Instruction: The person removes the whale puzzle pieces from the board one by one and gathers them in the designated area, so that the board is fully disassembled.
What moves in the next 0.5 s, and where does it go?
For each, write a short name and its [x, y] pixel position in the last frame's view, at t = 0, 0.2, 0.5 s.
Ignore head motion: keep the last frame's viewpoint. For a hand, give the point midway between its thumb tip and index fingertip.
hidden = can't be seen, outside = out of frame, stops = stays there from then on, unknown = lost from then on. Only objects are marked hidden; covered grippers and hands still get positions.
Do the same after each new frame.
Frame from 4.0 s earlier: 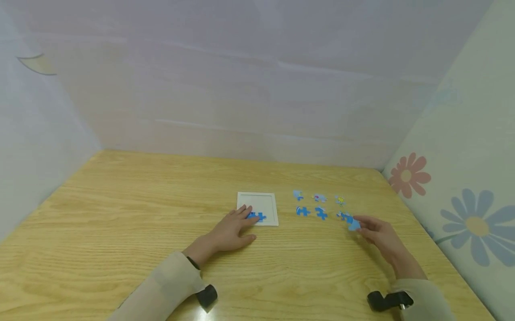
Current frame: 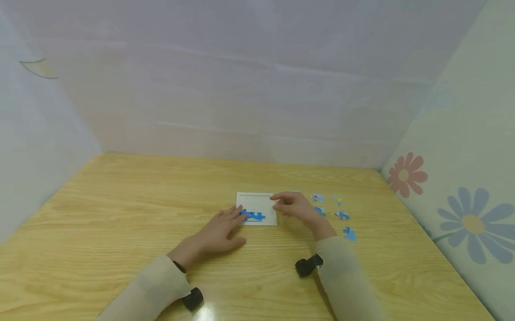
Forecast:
right hand: [266, 203] [262, 204] [259, 210]

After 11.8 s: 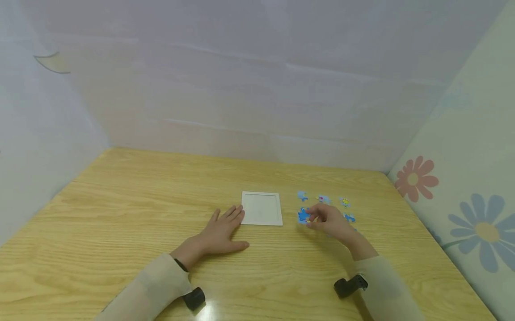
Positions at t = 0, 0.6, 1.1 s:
bright blue corner puzzle piece: [303, 216] [311, 226] [311, 228]
right hand: [299, 219] [307, 227] [307, 230]

